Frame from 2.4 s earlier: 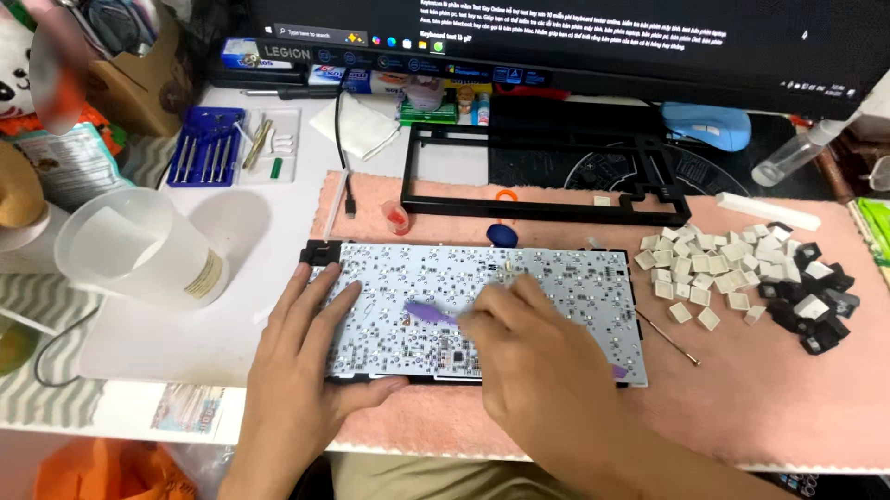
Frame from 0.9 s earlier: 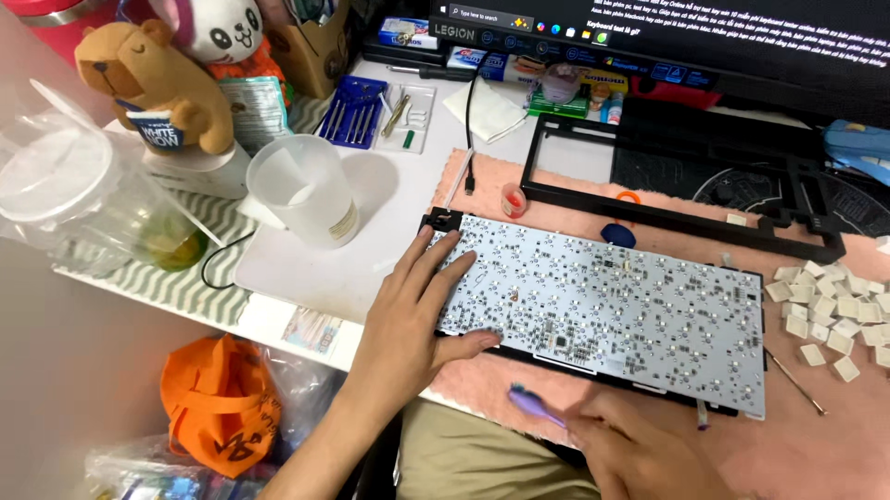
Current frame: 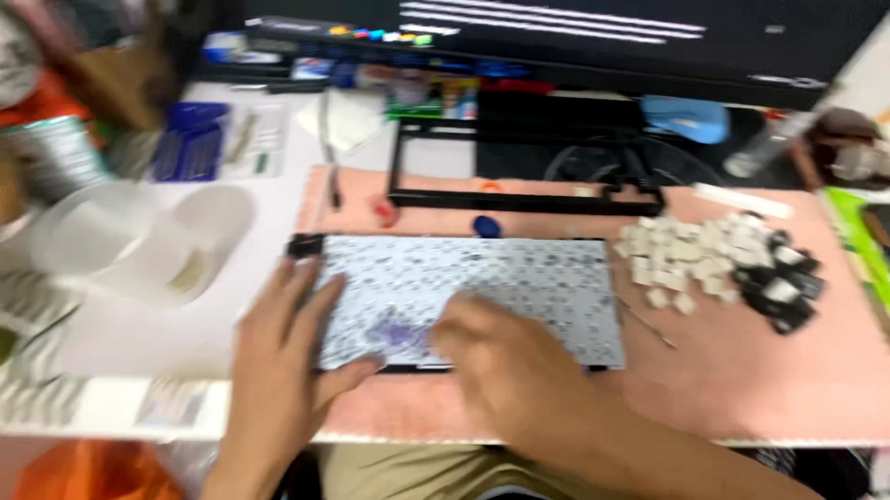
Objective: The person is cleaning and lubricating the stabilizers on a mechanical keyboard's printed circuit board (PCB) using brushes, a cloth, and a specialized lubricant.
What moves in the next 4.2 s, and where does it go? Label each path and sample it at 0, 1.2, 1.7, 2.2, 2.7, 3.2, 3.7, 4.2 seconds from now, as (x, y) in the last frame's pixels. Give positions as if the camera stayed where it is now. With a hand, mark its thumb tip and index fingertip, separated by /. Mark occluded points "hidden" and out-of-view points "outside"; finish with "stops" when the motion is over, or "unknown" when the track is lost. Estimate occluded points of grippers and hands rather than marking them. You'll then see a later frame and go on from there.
purple toothbrush: (403, 335) hidden hidden hidden (633, 373) hidden hidden hidden
white square cotton pad: (61, 287) (61, 287) outside outside (488, 334) (429, 288) (412, 335) (413, 333)
left hand: (380, 367)/(338, 280) (81, 353)/(34, 325) (123, 298)/(92, 271) outside (399, 432)/(376, 409) (378, 358)/(342, 316) stops

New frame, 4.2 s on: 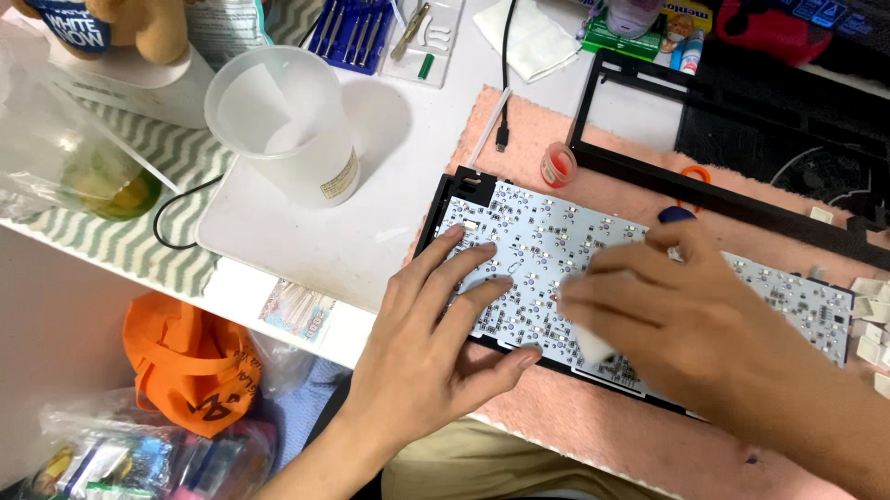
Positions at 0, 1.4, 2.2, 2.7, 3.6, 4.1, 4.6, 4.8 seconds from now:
white square cotton pad: (594, 344) (592, 346) (597, 349) (615, 336) (586, 420) outside (352, 35) (352, 35)
left hand: (537, 353)/(507, 289) (540, 353)/(510, 289) (541, 355)/(510, 293) (541, 355)/(517, 288) (544, 371)/(547, 375) outside outside outside
right hand: (592, 316)/(564, 318) (584, 308)/(568, 320) (594, 313)/(567, 330) (620, 311)/(588, 314) (615, 466)/(577, 402) unknown

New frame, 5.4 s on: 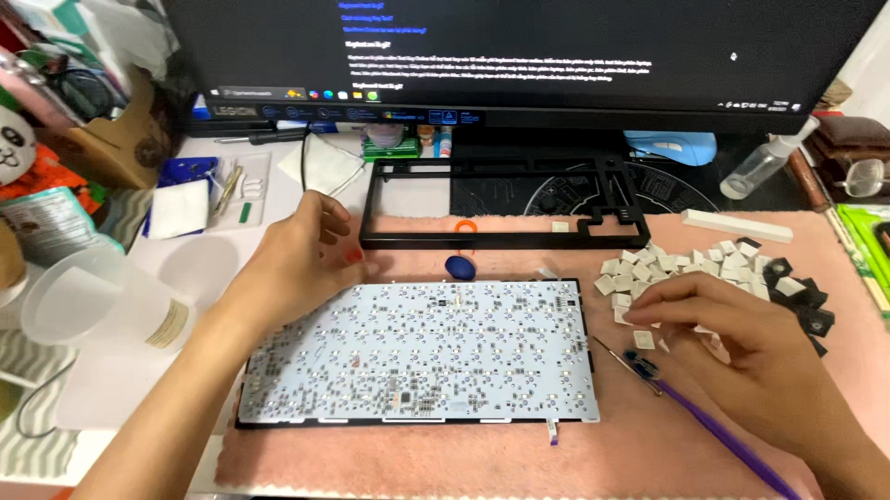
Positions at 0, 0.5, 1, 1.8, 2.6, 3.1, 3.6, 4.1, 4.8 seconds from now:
small clear cup of red lubricant: (349, 253) (325, 241) (306, 291) (314, 340) (305, 331) (306, 331) (309, 330) (302, 322) (294, 315)
thin metal precision screwdriver: (629, 367) (633, 368) (628, 361) (436, 325) (336, 359) (334, 358) (347, 349) (386, 332) (364, 375)
left hand: (383, 264)/(344, 231) (342, 246)/(307, 193) (331, 312)/(253, 225) (313, 370)/(249, 295) (300, 339)/(240, 318) (301, 342)/(240, 325) (303, 342)/(240, 325) (302, 334)/(236, 303) (295, 327)/(242, 293)
right hand: (669, 327)/(629, 325) (654, 406)/(642, 396) (644, 370)/(646, 364) (414, 332)/(398, 320) (325, 365)/(305, 353) (321, 367)/(304, 351) (332, 357)/(319, 347) (380, 335)/(366, 334) (378, 406)/(362, 397)

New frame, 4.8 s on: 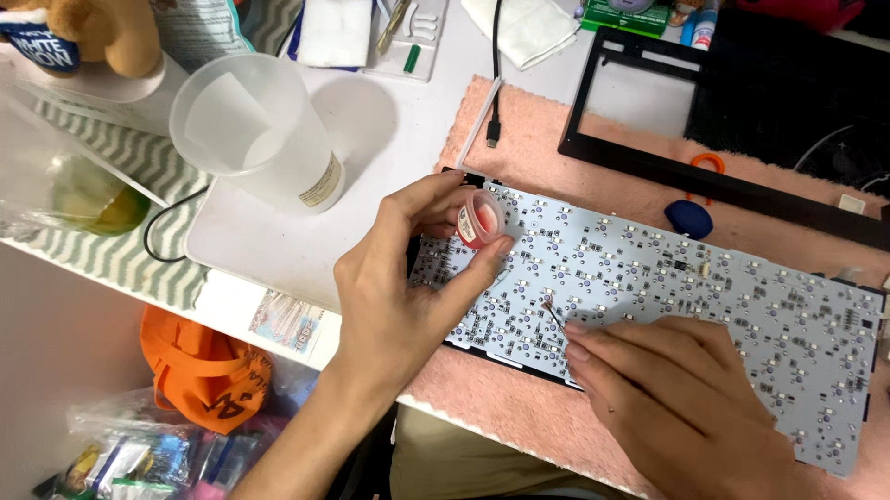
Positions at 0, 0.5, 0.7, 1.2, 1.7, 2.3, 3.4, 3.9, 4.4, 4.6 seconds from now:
small clear cup of red lubricant: (480, 219) (479, 219) (482, 218) (479, 216) (477, 217) (479, 218) (539, 270) (539, 268) (505, 239) (499, 232)
thin metal precision screwdriver: (563, 328) (559, 332) (563, 333) (590, 346) (582, 356) (583, 356) (563, 295) (560, 300) (624, 331) (600, 335)
left hand: (502, 242)/(453, 177) (503, 241)/(453, 176) (503, 241)/(454, 177) (502, 242)/(452, 178) (501, 241)/(452, 177) (505, 242)/(452, 178) (546, 289)/(516, 237) (547, 288)/(517, 235) (520, 260)/(489, 211) (516, 254)/(480, 202)
right hand: (589, 380)/(567, 359) (580, 387)/(560, 363) (582, 375)/(568, 361) (582, 355)/(589, 348) (578, 358)/(582, 355) (580, 365)/(588, 361) (584, 299)/(583, 307) (578, 300)/(583, 314) (644, 339)/(621, 341) (612, 343)/(612, 344)

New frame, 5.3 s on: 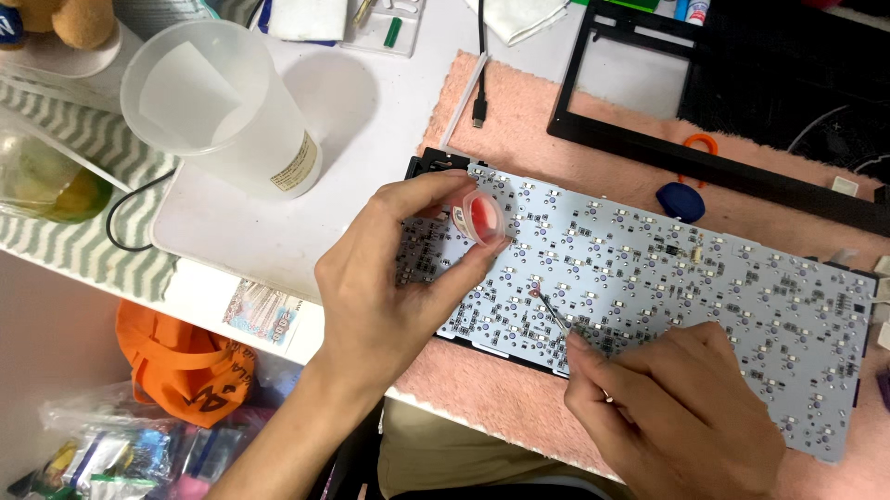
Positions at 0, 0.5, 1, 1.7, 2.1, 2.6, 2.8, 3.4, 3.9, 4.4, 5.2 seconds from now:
small clear cup of red lubricant: (478, 217) (479, 217) (478, 216) (479, 215) (479, 218) (479, 220) (500, 244) (510, 261) stops
thin metal precision screwdriver: (572, 343) (568, 326) (565, 329) (565, 328) (562, 329) (584, 322) (591, 316) (593, 332) (600, 324) (588, 311) (590, 314)
left hand: (499, 238)/(458, 183) (500, 239)/(459, 184) (501, 241)/(457, 182) (501, 239)/(459, 183) (500, 240)/(461, 183) (500, 241)/(464, 186) (517, 259)/(487, 213) (524, 271)/(495, 234) (526, 270)/(496, 234) (527, 269)/(493, 229) (530, 274)/(495, 226)
right hand: (579, 340)/(575, 353) (583, 336)/(578, 353) (594, 340)/(573, 347) (580, 338)/(573, 352) (580, 342)/(569, 348) (610, 359)/(601, 377) (608, 320)/(590, 349) (613, 323)/(581, 354) (604, 311)/(595, 341) (593, 301)/(597, 309) (597, 300)/(596, 308)

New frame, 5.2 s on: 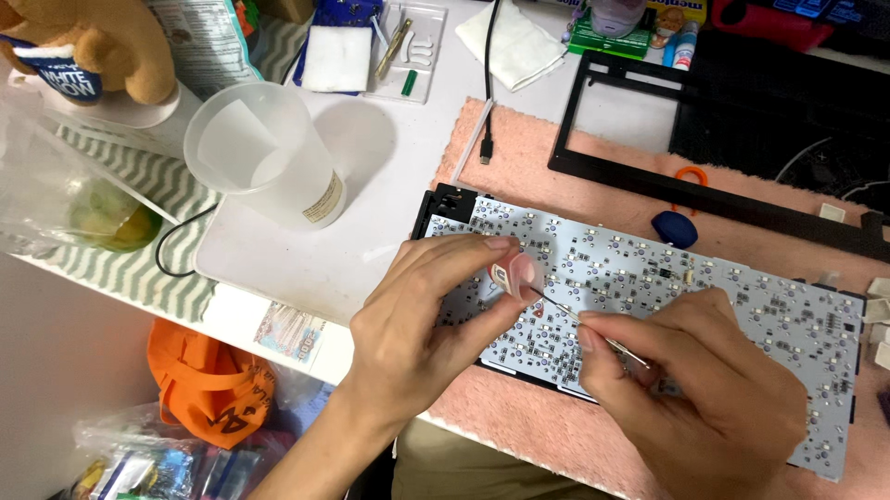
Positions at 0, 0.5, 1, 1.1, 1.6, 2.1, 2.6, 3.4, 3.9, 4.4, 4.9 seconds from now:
small clear cup of red lubricant: (516, 275) (515, 275) (518, 275) (518, 275) (467, 230) (386, 205) (396, 197) stops
thin metal precision screwdriver: (588, 328) (600, 328) (603, 325) (598, 321) (635, 314) (690, 296) (669, 274) (602, 294) (597, 293) stops
left hand: (532, 291)/(498, 248) (530, 290)/(496, 250) (532, 290)/(497, 247) (532, 290)/(498, 249) (491, 257)/(427, 192) (403, 226)/(373, 167) (411, 214)/(382, 157) (506, 365)/(483, 336) (492, 361)/(479, 340) stops
right hand: (595, 316)/(592, 322) (601, 318)/(597, 319) (605, 307)/(606, 323) (603, 307)/(604, 322) (655, 312)/(652, 321) (682, 298)/(692, 284) (683, 259)/(653, 274) (597, 292)/(587, 287) (590, 288)/(582, 289) (585, 290)/(577, 288) (581, 288)/(577, 289)

